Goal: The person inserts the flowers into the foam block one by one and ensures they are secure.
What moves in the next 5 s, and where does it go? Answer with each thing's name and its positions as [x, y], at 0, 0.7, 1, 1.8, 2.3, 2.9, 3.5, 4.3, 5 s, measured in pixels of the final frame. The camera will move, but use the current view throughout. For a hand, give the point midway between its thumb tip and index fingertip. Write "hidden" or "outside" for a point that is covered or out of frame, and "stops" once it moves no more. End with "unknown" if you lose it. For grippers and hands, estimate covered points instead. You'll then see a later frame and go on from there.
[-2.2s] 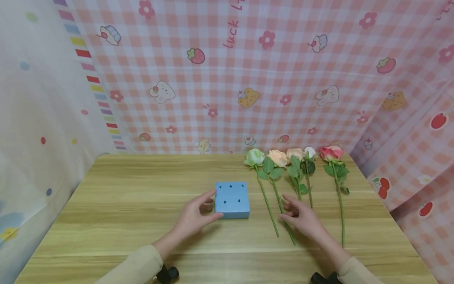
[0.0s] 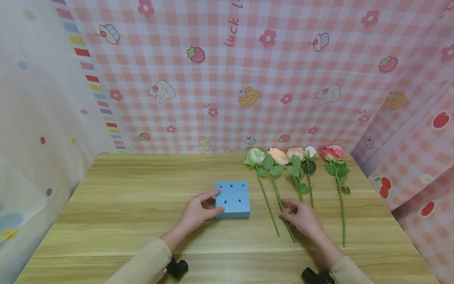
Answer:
peach rose with leafy stem: [277, 190] [279, 178] [273, 168] [255, 143] [244, 139] [228, 131] [219, 132] [213, 140] [214, 149]
right hand: [277, 204] [280, 195] [274, 191] [255, 183] [242, 177] [229, 169] [222, 166] [218, 170] [218, 174]

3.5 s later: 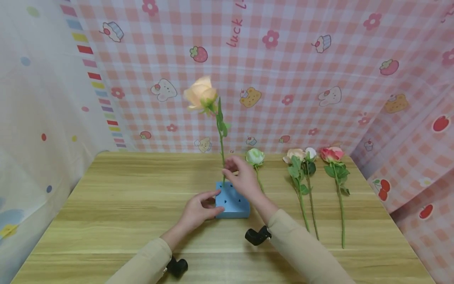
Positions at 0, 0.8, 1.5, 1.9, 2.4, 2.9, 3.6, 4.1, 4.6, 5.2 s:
peach rose with leafy stem: [221, 132] [214, 140] [215, 148] stops
right hand: [222, 166] [219, 169] [219, 173] [219, 175] [222, 176] [232, 182] [260, 190] [265, 196] [265, 198] [264, 201]

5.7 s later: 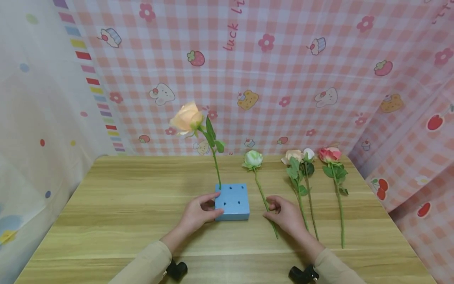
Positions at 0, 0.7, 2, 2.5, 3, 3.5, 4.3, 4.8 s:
pale green rose: [262, 192] [263, 192] [263, 189] [266, 181] [263, 164] [260, 152] [255, 145] [238, 140]
right hand: [263, 203] [264, 203] [267, 201] [267, 196] [261, 187] [256, 178] [248, 175] [235, 168]

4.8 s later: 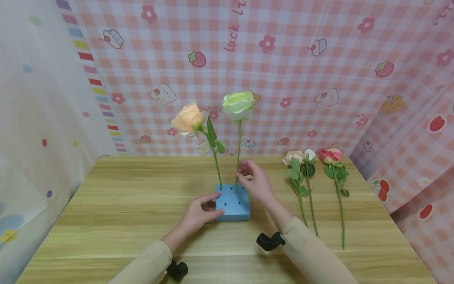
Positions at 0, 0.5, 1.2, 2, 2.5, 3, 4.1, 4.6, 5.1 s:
pale green rose: [239, 140] [234, 142] [233, 152] [232, 155] stops
right hand: [236, 168] [232, 167] [231, 173] [230, 175] [231, 176] [231, 176] [254, 189] [277, 194] [298, 197]

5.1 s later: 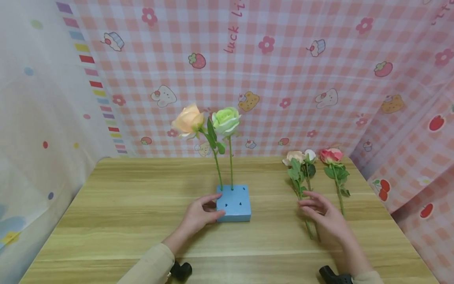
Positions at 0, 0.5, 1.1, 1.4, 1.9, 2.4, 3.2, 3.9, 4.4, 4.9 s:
red-pink rose with leafy stem: [340, 195] [340, 195] [340, 195] [340, 195] [340, 195] [340, 195] [340, 195] [340, 195] [339, 193] [342, 183]
right hand: [298, 198] [318, 197] [331, 196] [335, 197] [335, 201] [335, 203] [335, 208] [334, 209] [336, 209] [336, 203]

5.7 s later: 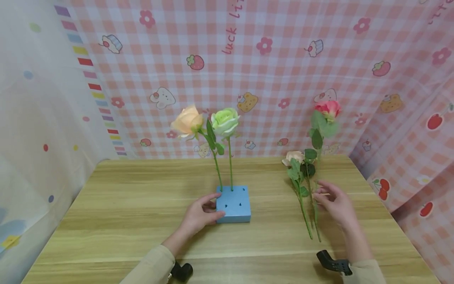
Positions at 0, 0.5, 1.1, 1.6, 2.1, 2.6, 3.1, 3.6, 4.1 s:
red-pink rose with leafy stem: [317, 160] [299, 153] [281, 145] [272, 139] [265, 134] [258, 133] [255, 137] [252, 141] [251, 148]
right hand: [311, 186] [291, 183] [271, 179] [259, 174] [250, 169] [245, 167] [244, 169] [243, 172] [243, 177]

